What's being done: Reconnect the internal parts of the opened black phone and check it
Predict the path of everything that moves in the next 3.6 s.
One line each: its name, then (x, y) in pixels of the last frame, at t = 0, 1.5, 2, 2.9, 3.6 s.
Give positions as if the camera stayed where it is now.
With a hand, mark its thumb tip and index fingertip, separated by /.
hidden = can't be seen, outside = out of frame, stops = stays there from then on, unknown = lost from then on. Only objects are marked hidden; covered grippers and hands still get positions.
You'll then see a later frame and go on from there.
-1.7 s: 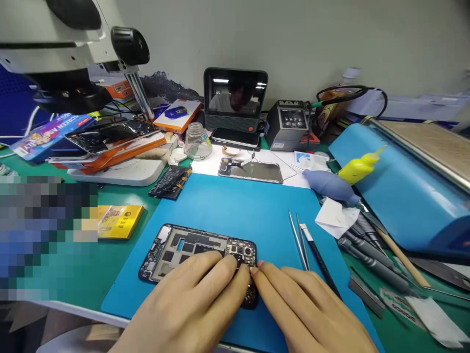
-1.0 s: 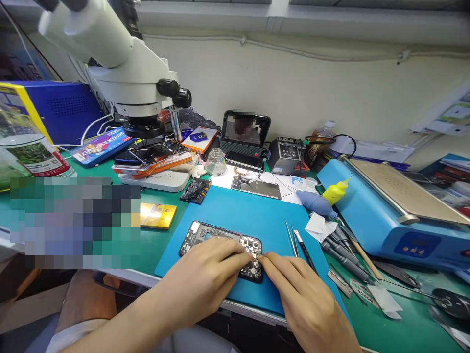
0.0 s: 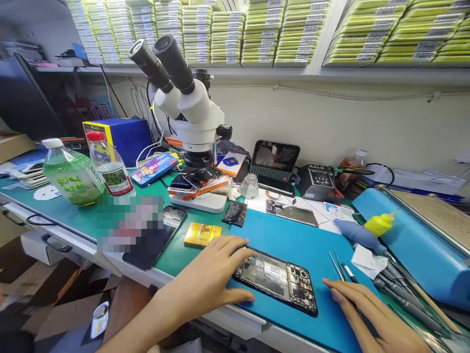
curled copper flex cable: (273, 197) (273, 197) (273, 197) (253, 241) hidden
left hand: (249, 299)/(255, 257) (266, 248)/(264, 228) (277, 203)/(276, 193) (248, 252)/(250, 252) (265, 231)/(259, 222)

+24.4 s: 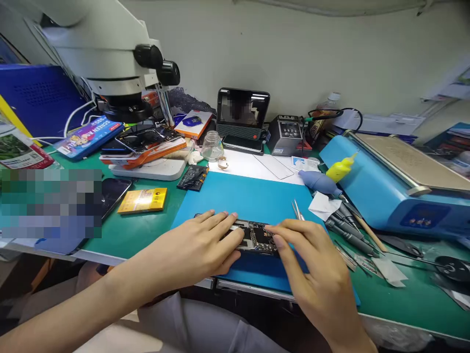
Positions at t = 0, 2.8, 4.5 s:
opened black phone body: (242, 236) (285, 315) (257, 202)
phone display panel: hidden (285, 313) (257, 200)
left hand: (238, 252)/(240, 232) (196, 255)/(194, 243) (217, 220)/(210, 234)

